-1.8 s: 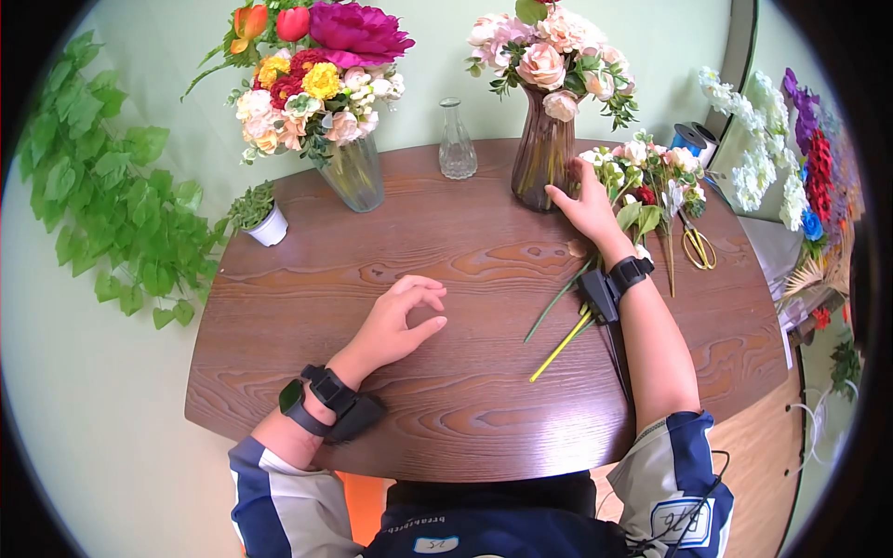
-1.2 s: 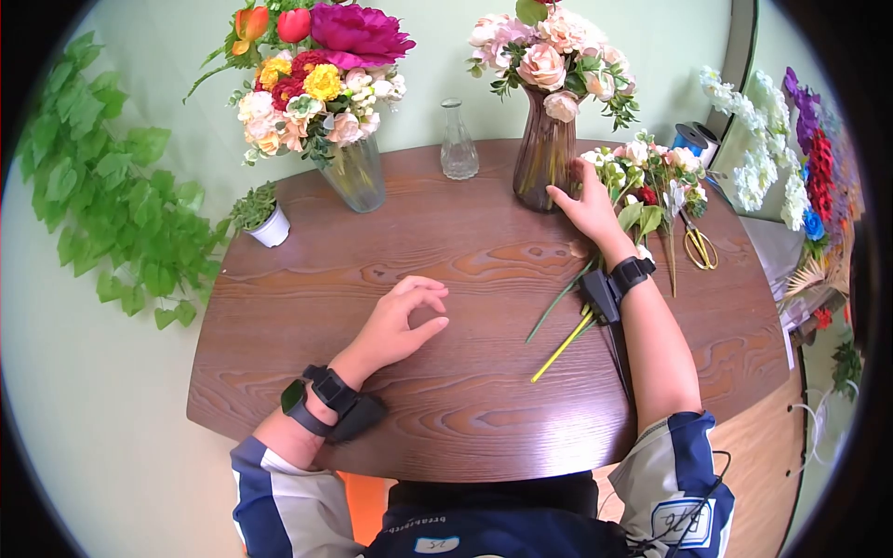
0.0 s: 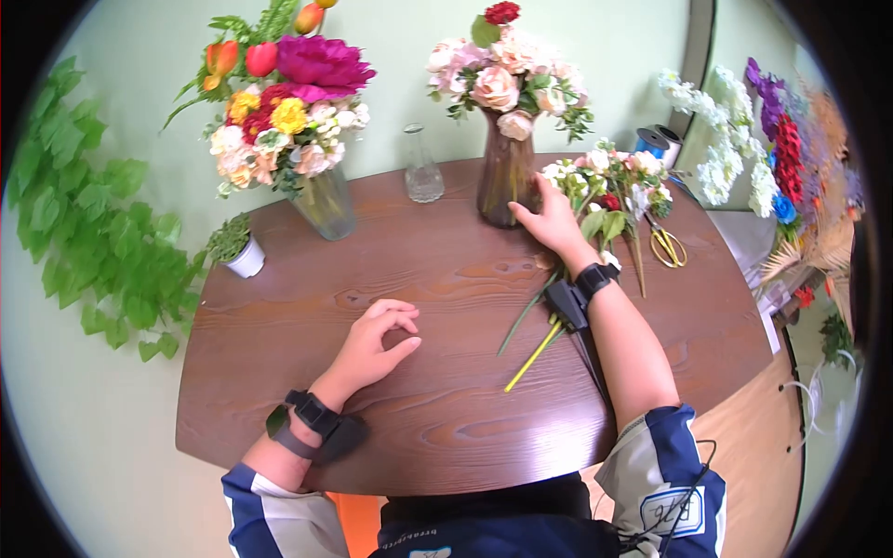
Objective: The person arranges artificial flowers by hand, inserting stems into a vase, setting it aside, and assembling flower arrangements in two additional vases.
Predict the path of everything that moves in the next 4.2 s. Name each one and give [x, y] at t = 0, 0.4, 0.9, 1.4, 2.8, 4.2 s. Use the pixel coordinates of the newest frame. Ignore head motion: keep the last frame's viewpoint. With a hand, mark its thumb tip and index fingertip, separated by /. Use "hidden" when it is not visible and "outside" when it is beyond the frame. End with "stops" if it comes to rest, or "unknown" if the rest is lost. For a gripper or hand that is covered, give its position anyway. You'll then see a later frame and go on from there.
pink mixed flower bunch: [632, 181] [632, 181] [637, 180] [660, 141] [708, 144] [724, 161]
white rose bunch: [571, 183] [571, 183] [571, 183] [571, 183] [571, 183] [630, 103]
left hand: [418, 343]/[417, 334] [414, 342]/[415, 328] [417, 332]/[410, 307] [432, 203]/[394, 179] [580, 323]/[561, 309] [614, 231]/[618, 253]
right hand: [513, 205]/[535, 174] [524, 195]/[543, 169] [628, 220]/[643, 212] [663, 217]/[657, 216] [694, 202]/[681, 214] [691, 202]/[672, 214]

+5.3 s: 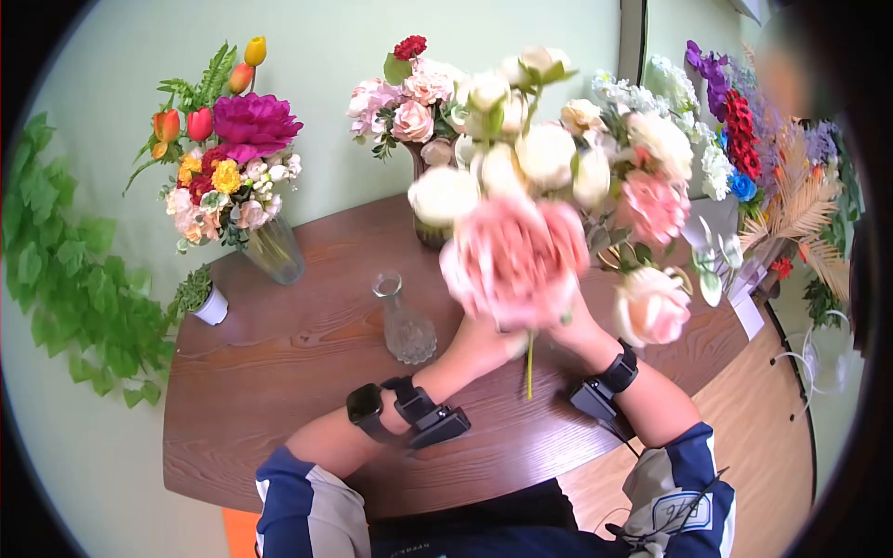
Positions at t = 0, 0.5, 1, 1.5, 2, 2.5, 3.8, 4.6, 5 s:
pink mixed flower bunch: [621, 209] [573, 229] [442, 184] [117, 260] [210, 153] [167, 179] [226, 186] [277, 225] [312, 237]
white rose bunch: [502, 160] [421, 352] [321, 200] [114, 314] [158, 194] [123, 207] [321, 114] [368, 131] [410, 117]
white bud on dark green stem: [539, 247] [539, 247] [539, 247] [539, 247] [539, 247] [539, 247] [539, 247] [539, 247] [500, 242]
left hand: [531, 324]/[526, 297] [528, 329]/[516, 290] [501, 280]/[484, 271] [221, 203]/[230, 229] [336, 189]/[319, 216] [273, 172]/[278, 180] [340, 207]/[333, 214] [373, 269]/[369, 258] [396, 287]/[381, 263]
right hand: [521, 288]/[511, 269] [496, 354]/[478, 331] [494, 338]/[483, 329] [493, 324]/[496, 327] [493, 325]/[497, 329] [489, 336]/[493, 338] [490, 344]/[493, 343] [535, 315]/[555, 309] [541, 304]/[553, 312]

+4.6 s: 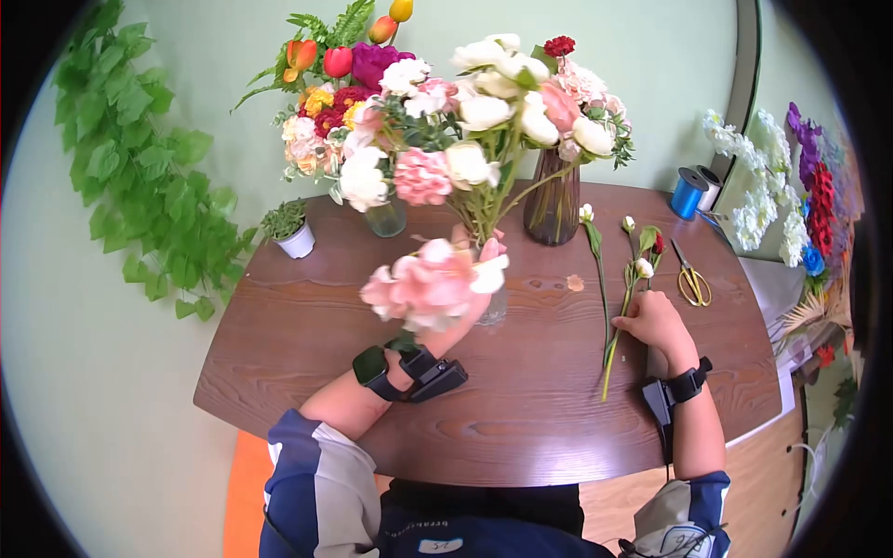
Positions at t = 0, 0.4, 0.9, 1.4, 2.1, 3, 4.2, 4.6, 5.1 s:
pink mixed flower bunch: [412, 174] [443, 195] [434, 197] [431, 207] [407, 204] [414, 213] [420, 206] stops
white rose bunch: [505, 112] [548, 111] [531, 99] [546, 111] [548, 113] [531, 114] [540, 106] [547, 109] [544, 116]
white bud on dark green stem: [632, 259] [602, 249] [602, 223] [698, 209] [679, 134] [659, 169] [550, 105] [529, 103] [531, 117]
left hand: [497, 240]/[493, 229] [513, 263]/[503, 237] [486, 274]/[481, 269] [442, 294]/[469, 297] [479, 257]/[495, 267] [483, 268]/[495, 249] [474, 262]/[473, 232] [488, 263]/[489, 227] [492, 262]/[498, 239]
right hand: [617, 325]/[635, 324] [623, 316]/[631, 327] [613, 290]/[619, 292] [647, 265]/[648, 269] [546, 201]/[538, 208] [536, 261]/[528, 253] [515, 236]/[524, 249] [516, 235]/[522, 249] [511, 256]/[515, 269]

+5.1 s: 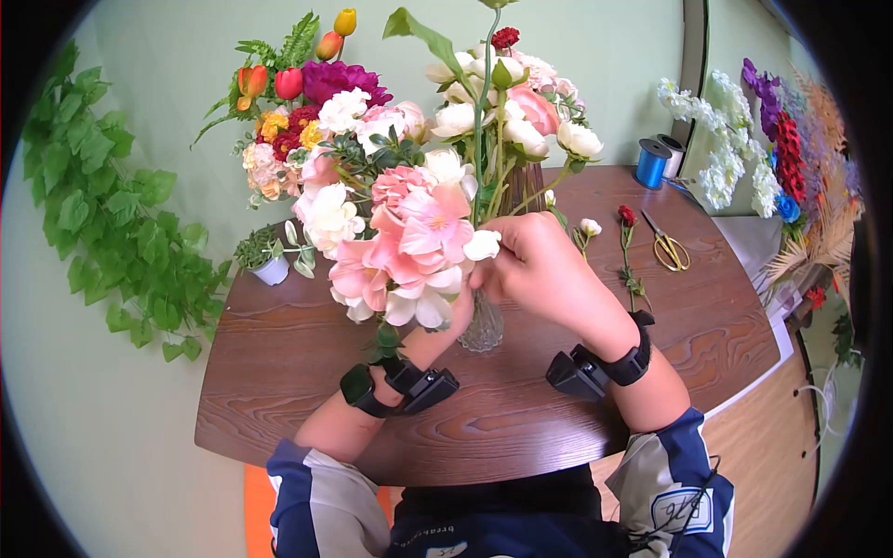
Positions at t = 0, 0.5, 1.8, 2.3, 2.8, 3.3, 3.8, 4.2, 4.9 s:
pink mixed flower bunch: [386, 212] [397, 217] [409, 218] [416, 222] [414, 231] [410, 230] [372, 217] [392, 222] [378, 214]
white rose bunch: [495, 109] [487, 105] [486, 103] [478, 104] [480, 105] [465, 105] [400, 113] [398, 109] [408, 107]
white bud on dark green stem: [480, 112] [631, 168] [567, 196] [500, 171] [549, 211] [523, 198] [474, 154] [514, 180] hidden
white flower on yellow-green stem: [587, 234] [587, 234] [587, 234] [587, 234] [587, 234] [587, 234] [587, 234] [591, 297] [623, 214]
left hand: [463, 260]/[467, 237] [452, 283]/[452, 281] [473, 289]/[479, 281] [459, 266]/[480, 275] [484, 270]/[479, 245] [462, 261]/[478, 243] [432, 249]/[433, 239] [444, 250]/[449, 266] [443, 247]/[455, 257]
right hand: [480, 251]/[486, 263] [490, 259]/[496, 257] [513, 228]/[503, 207] [493, 252]/[503, 222] [507, 251]/[508, 238] [545, 239]/[542, 224] [639, 187]/[649, 193] [585, 278]/[598, 272] [627, 216]/[633, 223]

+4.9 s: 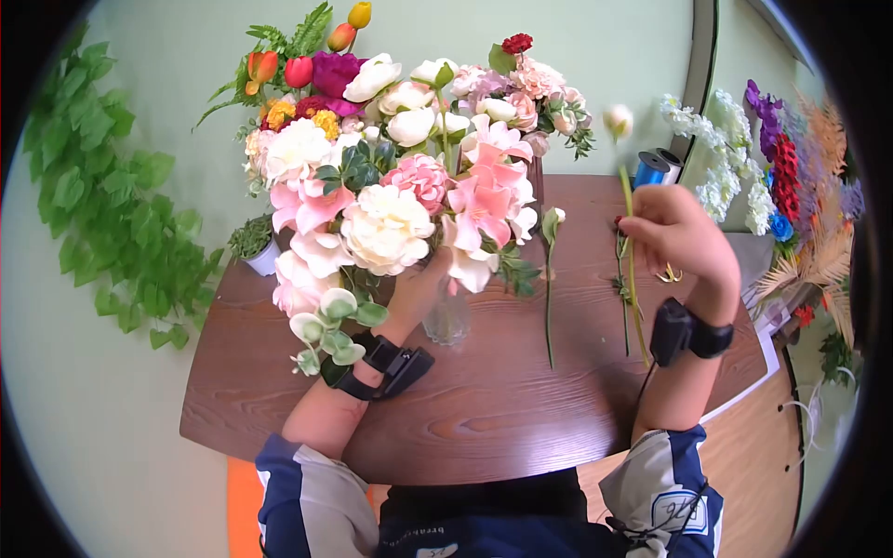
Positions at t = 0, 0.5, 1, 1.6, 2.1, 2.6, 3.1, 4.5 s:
pink mixed flower bunch: [381, 209] [367, 216] [400, 231] [337, 219] [370, 239] [377, 252] [403, 258] [304, 220]
white rose bunch: [419, 105] [464, 106] [478, 106] [424, 106] [457, 109] [439, 110] [460, 115] [427, 123]
white bud on dark green stem: hidden hidden hidden hidden hidden hidden [493, 236] [364, 247]
white flower on yellow-green stem: [629, 223] [607, 198] [660, 177] [619, 173] [588, 176] [520, 163] [517, 160] [414, 198]
left hand: [444, 246]/[455, 257] [437, 260]/[471, 286] [462, 242]/[475, 259] [457, 224]/[456, 277] [479, 240]/[505, 265] [478, 262]/[480, 294] [507, 236]/[505, 270] [446, 297]/[428, 294]
right hand: [629, 226]/[633, 233] [589, 206]/[573, 202] [625, 186]/[608, 189] [596, 180]/[579, 179] [566, 191]/[553, 195] [511, 260]/[520, 264] [525, 252]/[524, 241] [634, 255]/[640, 254]

